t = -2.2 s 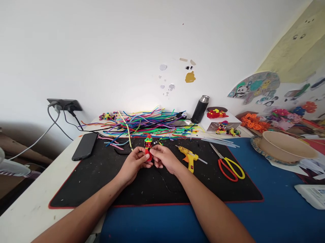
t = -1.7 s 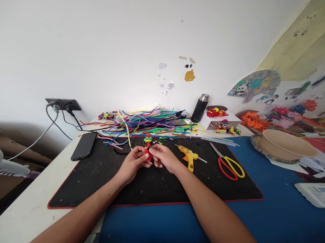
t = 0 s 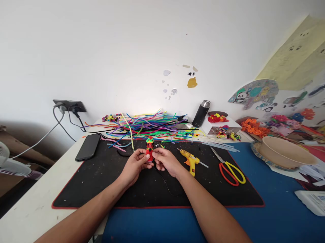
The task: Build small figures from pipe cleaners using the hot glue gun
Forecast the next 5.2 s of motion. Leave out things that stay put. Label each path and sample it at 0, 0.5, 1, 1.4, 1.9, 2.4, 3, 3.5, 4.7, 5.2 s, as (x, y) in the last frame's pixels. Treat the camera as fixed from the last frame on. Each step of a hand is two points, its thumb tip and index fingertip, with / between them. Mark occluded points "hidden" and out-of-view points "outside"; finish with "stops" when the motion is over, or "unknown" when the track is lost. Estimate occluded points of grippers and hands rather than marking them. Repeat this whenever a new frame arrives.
left hand: (152, 155)/(147, 154) (152, 155)/(147, 154) (151, 154)/(148, 154) (152, 154)/(148, 154) (152, 154)/(148, 154) (152, 154)/(148, 154) (151, 156)/(148, 154) (146, 150)/(144, 149) (150, 145)/(144, 147) (147, 143)/(147, 144)
right hand: (151, 153)/(152, 155) (151, 154)/(152, 155) (150, 155)/(151, 155) (149, 156)/(152, 156) (149, 155)/(152, 156) (150, 156)/(152, 156) (150, 155)/(152, 156) (161, 144)/(162, 147) (165, 141)/(166, 144) (166, 141)/(167, 144)

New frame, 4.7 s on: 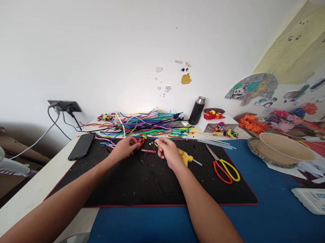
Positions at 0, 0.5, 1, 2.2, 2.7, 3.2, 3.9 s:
pink lighter: (148, 151) (148, 151) (148, 151) (148, 151) (153, 153) (168, 161) hidden
left hand: (142, 144)/(136, 145) (139, 142)/(140, 142) (147, 143)/(145, 146) (124, 78)/(126, 94) (152, 155)/(153, 154) (168, 160)/(168, 161) (154, 135)/(157, 136)
right hand: (156, 139)/(157, 143) (157, 139)/(158, 142) (157, 139)/(158, 143) (168, 132)/(168, 136) (162, 137)/(162, 142) (173, 133)/(173, 136) (151, 146)/(150, 147)

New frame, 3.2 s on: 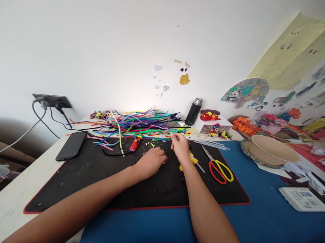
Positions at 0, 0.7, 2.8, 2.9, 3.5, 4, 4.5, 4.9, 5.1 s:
green pipe cleaner: hidden hidden (120, 154) (122, 152) (152, 141) (151, 140) (153, 146) (151, 149) (149, 151)
pink lighter: (165, 161) hidden hidden hidden (153, 157) stops
left hand: (164, 161)/(165, 161) (151, 135)/(154, 136) (160, 146)/(162, 147) (161, 147)/(165, 145) (144, 136)/(148, 139) (143, 134)/(146, 139) (149, 140)/(153, 146) (149, 141)/(152, 148) (146, 137)/(149, 144)
right hand: (170, 133)/(170, 137) (148, 146)/(147, 148) (151, 153)/(150, 161) unknown

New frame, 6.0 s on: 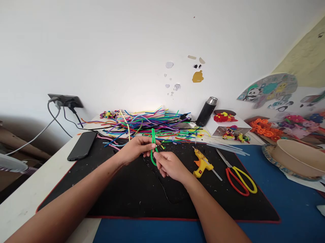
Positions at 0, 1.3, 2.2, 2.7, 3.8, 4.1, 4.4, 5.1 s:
green pipe cleaner: (153, 150) (151, 140) (150, 138) (147, 139) (149, 141) (151, 142) (152, 142) (149, 146)
left hand: (158, 147)/(159, 147) (154, 134)/(150, 139) (153, 134)/(150, 139) (141, 125)/(142, 128) (148, 137)/(150, 137) (152, 139)/(150, 144) (152, 139)/(150, 143) (152, 145)/(146, 152)
right hand: (153, 152)/(158, 168) (156, 152)/(156, 157) (156, 151)/(159, 162) (156, 152)/(158, 162) (157, 152)/(161, 162) (157, 152)/(159, 160) (159, 149)/(158, 155) (159, 149)/(155, 151)

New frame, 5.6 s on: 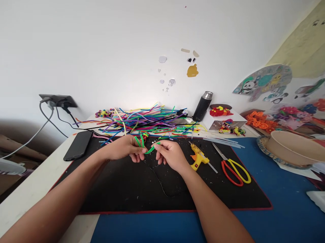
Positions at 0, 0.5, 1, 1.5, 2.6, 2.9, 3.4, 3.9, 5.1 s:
green pipe cleaner: (148, 151) (151, 153) (153, 153) (152, 156) (155, 159) (153, 159) (152, 160) (149, 142) (152, 142)
left hand: (150, 152)/(144, 159) (157, 161)/(154, 168) (158, 159)/(158, 166) (159, 165)/(158, 172) (157, 160)/(156, 165) (152, 151)/(153, 150) (153, 150)/(151, 149) (147, 134)/(143, 137) (148, 135)/(143, 137)
right hand: (153, 145)/(151, 149) (151, 147)/(153, 154) (152, 146)/(151, 151) (150, 148)/(150, 154) (150, 148)/(152, 154) (150, 148)/(151, 154) (149, 150)/(151, 156) (153, 144)/(152, 150) (151, 147)/(150, 147)

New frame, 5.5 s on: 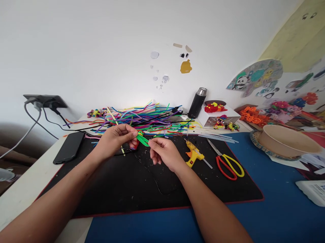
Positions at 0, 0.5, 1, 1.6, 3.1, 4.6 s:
right hand: (148, 141)/(148, 146) (145, 147)/(151, 152) (148, 142)/(148, 145) (149, 144)/(153, 148) (150, 143)/(155, 146) (145, 147)/(147, 150)

